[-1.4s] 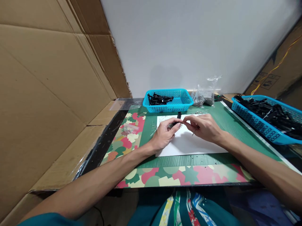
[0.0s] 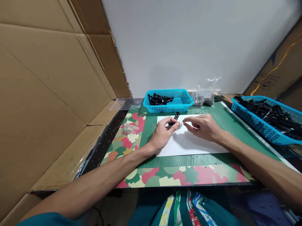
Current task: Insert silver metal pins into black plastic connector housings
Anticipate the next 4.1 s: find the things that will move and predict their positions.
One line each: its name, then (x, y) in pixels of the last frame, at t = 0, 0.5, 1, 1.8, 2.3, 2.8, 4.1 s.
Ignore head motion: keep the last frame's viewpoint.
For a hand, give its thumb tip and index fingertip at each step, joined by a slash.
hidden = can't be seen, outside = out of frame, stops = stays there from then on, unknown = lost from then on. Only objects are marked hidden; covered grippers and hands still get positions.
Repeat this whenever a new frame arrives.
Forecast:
black plastic connector housing: (175, 119) (177, 119) (177, 117) (176, 117) (177, 119) (178, 119) (182, 118)
thin metal rod tool: (192, 136) (191, 136) (197, 130) (197, 129) (198, 127) (197, 128) (194, 138)
left hand: (182, 122)/(179, 126) (182, 123)/(182, 126) (183, 122)/(182, 125) (182, 122)/(178, 125) (183, 122)/(181, 126) (183, 123)/(181, 126) (185, 125)/(184, 118)

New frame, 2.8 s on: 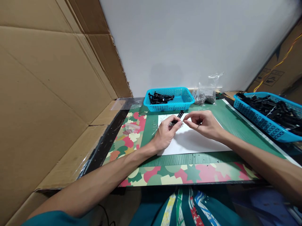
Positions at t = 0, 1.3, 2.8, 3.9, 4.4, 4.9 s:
black plastic connector housing: (178, 117) (183, 116) (180, 122) (188, 132) stops
thin metal rod tool: (198, 126) (195, 136) (195, 134) (191, 121) (186, 122) (186, 123)
left hand: (184, 121)/(182, 124) (186, 124)/(185, 116) (181, 118)/(184, 116) (183, 135)/(183, 131) (183, 134)/(184, 130) (184, 133)/(184, 130)

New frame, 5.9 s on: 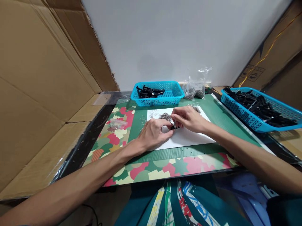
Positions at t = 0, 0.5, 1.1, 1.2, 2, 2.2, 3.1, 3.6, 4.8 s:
black plastic connector housing: (173, 127) (177, 122) (176, 118) (180, 116) hidden hidden hidden hidden hidden
black plastic connector housing: hidden hidden hidden hidden hidden (157, 93) (166, 105) (165, 110) (169, 113)
thin metal rod tool: (174, 121) (194, 102) hidden hidden hidden hidden hidden hidden hidden
left hand: (171, 130)/(173, 128) (173, 127)/(172, 124) (169, 123)/(172, 118) (167, 122)/(172, 115) (168, 126)/(173, 123) (167, 128)/(173, 126) (169, 120)/(162, 106) (164, 115)/(163, 109) (171, 120)/(173, 122)
right hand: (170, 114)/(175, 122) (190, 88)/(194, 100) (182, 118)/(182, 118) (184, 112)/(185, 113) (173, 93)/(171, 93) (161, 94)/(159, 91) (166, 109)/(174, 109) (183, 116)/(186, 118) (183, 118)/(184, 119)

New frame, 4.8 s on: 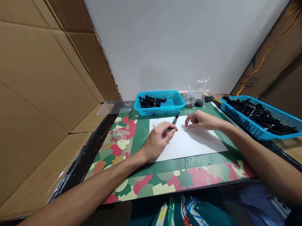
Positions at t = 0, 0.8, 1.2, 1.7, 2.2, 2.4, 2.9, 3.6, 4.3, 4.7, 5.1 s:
black plastic connector housing: (173, 123) (176, 127) (178, 132) stops
left hand: (175, 130)/(178, 132) (179, 133)/(180, 135) (181, 136)/(180, 128) (180, 136)/(180, 132) (180, 135)/(182, 139) (179, 133)/(181, 143) (179, 134)/(180, 144) (178, 134)/(178, 145) (178, 134)/(178, 146) (178, 131)/(178, 143) (178, 132)/(178, 142)
right hand: (187, 128)/(187, 128) (188, 132)/(189, 131) (184, 129)/(186, 130) (182, 131)/(183, 132) (181, 130)/(183, 131) (181, 131)/(183, 131) (183, 109)/(184, 123) (181, 124)/(182, 124) (180, 130)/(182, 130) stops

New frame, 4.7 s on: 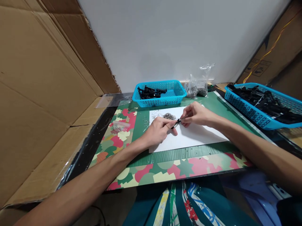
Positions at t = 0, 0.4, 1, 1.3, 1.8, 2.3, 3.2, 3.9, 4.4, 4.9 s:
black plastic connector housing: (176, 124) (176, 122) (175, 121) (175, 120) (174, 120) (175, 121) (175, 122) (164, 108) (166, 110) (167, 112)
thin metal rod tool: hidden (178, 138) (180, 149) (179, 150) (180, 130) (180, 112) (181, 112) hidden hidden hidden
left hand: (177, 122)/(178, 134) (177, 123)/(177, 133) (178, 123)/(177, 124) (177, 123)/(175, 123) (177, 123)/(176, 117) (177, 124)/(177, 135) (177, 124)/(176, 136) (164, 111)/(164, 104) (166, 112)/(167, 107) (166, 113)/(168, 109)
right hand: (180, 123)/(182, 122) (181, 122)/(181, 120) (194, 149)/(191, 151) (195, 149)/(193, 152) (192, 134)/(191, 135) (177, 110)/(181, 114) (179, 112)/(182, 116) (178, 118)/(176, 121) stops

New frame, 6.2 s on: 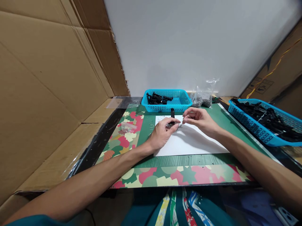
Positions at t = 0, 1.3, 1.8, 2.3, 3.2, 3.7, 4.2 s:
small silver metal pin: (183, 120) (180, 124) (178, 126) (180, 124) (179, 125) hidden hidden
right hand: (183, 120)/(185, 118) (180, 126)/(182, 125) (179, 128)/(179, 127) (180, 125)/(181, 124) (179, 125)/(180, 126) (182, 125)/(184, 128) (186, 139)/(188, 140)

